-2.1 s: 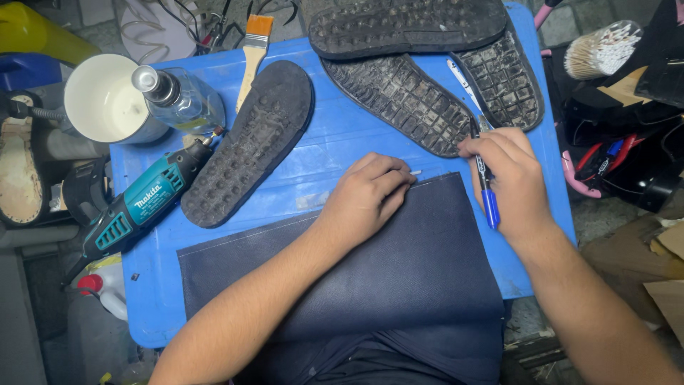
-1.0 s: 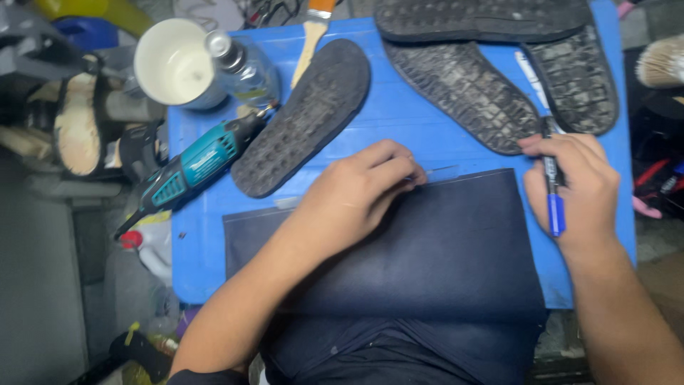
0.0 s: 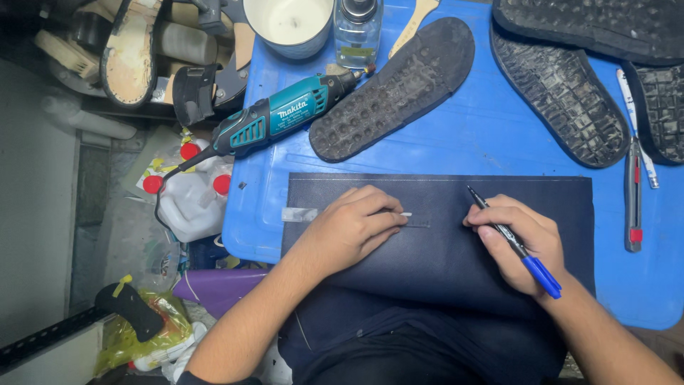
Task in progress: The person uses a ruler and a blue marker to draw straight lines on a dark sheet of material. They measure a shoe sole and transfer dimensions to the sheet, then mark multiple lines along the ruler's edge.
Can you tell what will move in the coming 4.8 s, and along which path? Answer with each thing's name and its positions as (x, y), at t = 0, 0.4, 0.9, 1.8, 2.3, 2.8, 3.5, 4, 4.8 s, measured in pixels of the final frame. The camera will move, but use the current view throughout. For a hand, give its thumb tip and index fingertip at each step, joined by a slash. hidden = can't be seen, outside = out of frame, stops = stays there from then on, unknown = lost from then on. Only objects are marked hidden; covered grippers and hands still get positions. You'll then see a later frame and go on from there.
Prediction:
clear plastic ruler: (356, 217) (357, 217) (357, 215) (357, 217) (354, 218) (354, 219) (354, 219) (355, 217) (397, 226)
blue-capped marker: (514, 242) (514, 243) (533, 241) (522, 245) (509, 249) (478, 253) (479, 249) (480, 248) (491, 210)
left hand: (398, 233)/(403, 222) (398, 232)/(403, 220) (397, 230)/(403, 219) (397, 229)/(402, 219) (397, 229)/(400, 221) (396, 231)/(399, 223) (396, 230)/(400, 222) (395, 225)/(399, 216) (403, 202)/(357, 151)
right hand: (479, 226)/(472, 217) (484, 229)/(474, 215) (494, 224)/(487, 213) (472, 230)/(472, 222) (458, 238)/(462, 228) (436, 245)/(442, 236) (436, 245)/(440, 235) (438, 244)/(442, 236) (454, 200)/(444, 187)

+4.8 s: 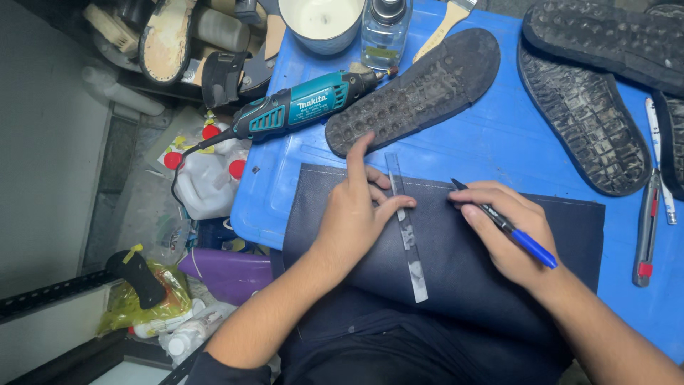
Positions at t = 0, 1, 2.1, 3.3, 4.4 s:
blue-capped marker: (503, 222) (504, 206) (501, 209) (476, 207) (468, 206)
left hand: (416, 203)/(376, 147) (415, 247)/(413, 180) (419, 239)/(413, 195) (419, 243)/(413, 199) (418, 244)/(413, 198)
right hand: (467, 208)/(458, 194) (467, 193)/(455, 182) (466, 195)/(453, 185) (451, 200)/(443, 181) (444, 201)/(438, 182)

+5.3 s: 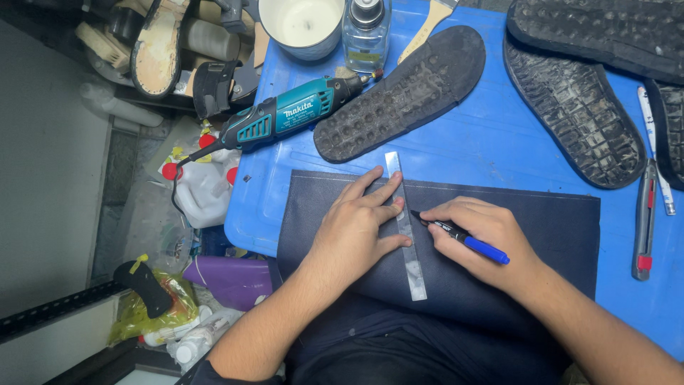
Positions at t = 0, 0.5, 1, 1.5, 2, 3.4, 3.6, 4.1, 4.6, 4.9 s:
clear plastic ruler: (405, 226) (404, 225) (405, 225) (405, 225) (405, 225) (365, 226) (359, 234) (337, 200) (381, 167) (513, 229)
blue-capped marker: (460, 236) (466, 257) (462, 234) (452, 207) (455, 238) (622, 271) (606, 272) (604, 267) (593, 280) (589, 281)
dark navy sheet of material: (439, 255) (439, 255) (439, 255) (439, 255) (439, 255) (432, 256) (424, 260) (412, 260) (408, 244) (408, 244)
left hand: (407, 247)/(400, 205) (407, 245)/(399, 204) (408, 245)/(400, 200) (406, 246)/(400, 203) (407, 245)/(399, 204) (375, 231)/(362, 170) (369, 238)/(353, 175) (345, 210)/(330, 185) (388, 182)/(373, 168) (520, 239)/(521, 179)
right hand: (434, 233)/(425, 216) (439, 254)/(429, 239) (434, 231)/(426, 216) (427, 200)/(422, 183) (429, 233)/(424, 216) (576, 255)/(602, 236) (566, 258)/(591, 237) (557, 255)/(581, 233) (532, 268)/(572, 244) (528, 270)/(573, 243)

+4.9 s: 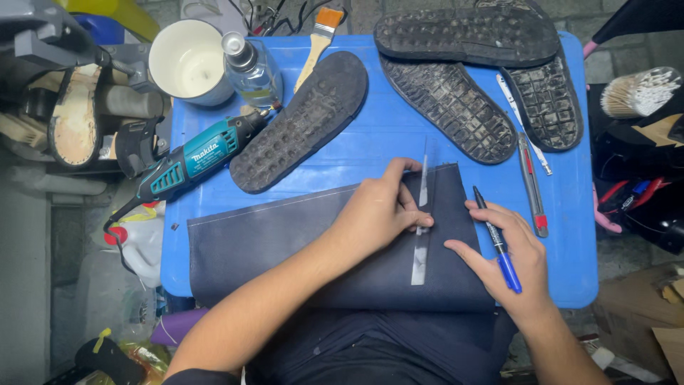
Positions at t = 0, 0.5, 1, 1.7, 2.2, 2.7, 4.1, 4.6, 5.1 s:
clear plastic ruler: (423, 211) (432, 212) (434, 211) stops
blue-capped marker: (497, 240) (512, 232) (503, 186) (529, 186) (504, 185) (500, 190) (489, 255) (498, 236) (494, 194)
left hand: (430, 217)/(418, 165) (429, 235)/(438, 168) (431, 235)/(440, 168) (436, 234)/(440, 166) (437, 233)/(440, 164) (435, 236)/(439, 168) (432, 236)/(438, 179) stops
right hand: (449, 244)/(475, 210) (482, 224)/(483, 205) (487, 172)/(470, 160) (487, 177)/(485, 168) (464, 179)/(465, 165) (463, 181)/(463, 167) (455, 235)/(458, 222) (458, 224)/(459, 211) (458, 184)/(458, 174)

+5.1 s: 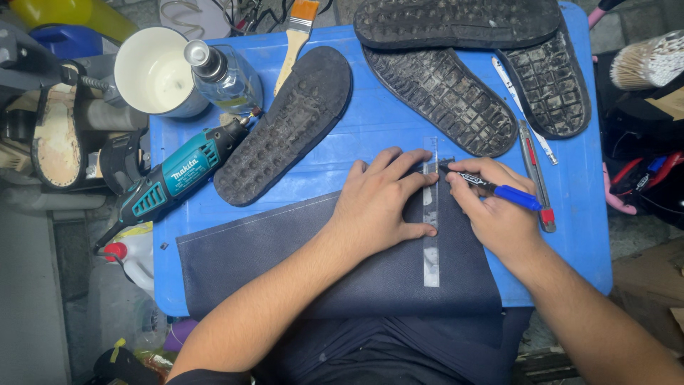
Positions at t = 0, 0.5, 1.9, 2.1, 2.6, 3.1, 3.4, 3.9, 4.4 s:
clear plastic ruler: (431, 212) (431, 212) (431, 211) (431, 211) (357, 179) (362, 172) (374, 175) (363, 162) (337, 145)
blue-capped marker: (489, 187) (487, 228) (486, 242) (489, 263) (500, 219) (507, 193) (499, 187) (500, 183) (495, 181)
left hand: (428, 238)/(428, 177) (428, 237)/(430, 176) (429, 237)/(431, 176) (428, 236)/(431, 176) (353, 201)/(373, 165) (366, 186)/(375, 155) (376, 178)/(390, 161) (365, 167)/(377, 153) (347, 144)/(352, 136)
right hand: (450, 180)/(450, 168) (450, 215)/(451, 201) (449, 222)/(451, 209) (454, 237)/(456, 225) (471, 197)/(463, 178) (472, 173)/(474, 156) (465, 174)/(462, 159) (461, 169)/(460, 152) (459, 167)/(454, 154)

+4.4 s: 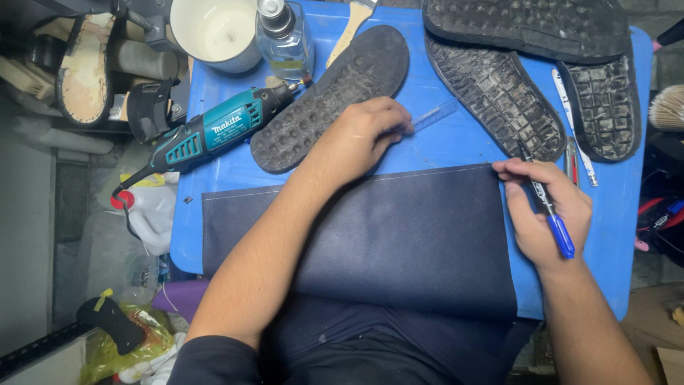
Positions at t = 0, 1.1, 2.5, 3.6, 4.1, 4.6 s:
clear plastic ruler: (395, 135) (297, 218) (318, 251) (326, 258) stops
blue-capped marker: (546, 201) (552, 198) (562, 110) outside (567, 209) (481, 161)
left hand: (401, 136)/(408, 128) (295, 202)/(301, 189) (306, 214)/(303, 197) (339, 87)/(335, 84) (215, 156)/(212, 147) (247, 189)/(243, 156)
right hand: (509, 180)/(508, 166) (515, 176)/(514, 168) (536, 126)/(582, 102) outside (545, 210)/(561, 195) (479, 173)/(485, 149)

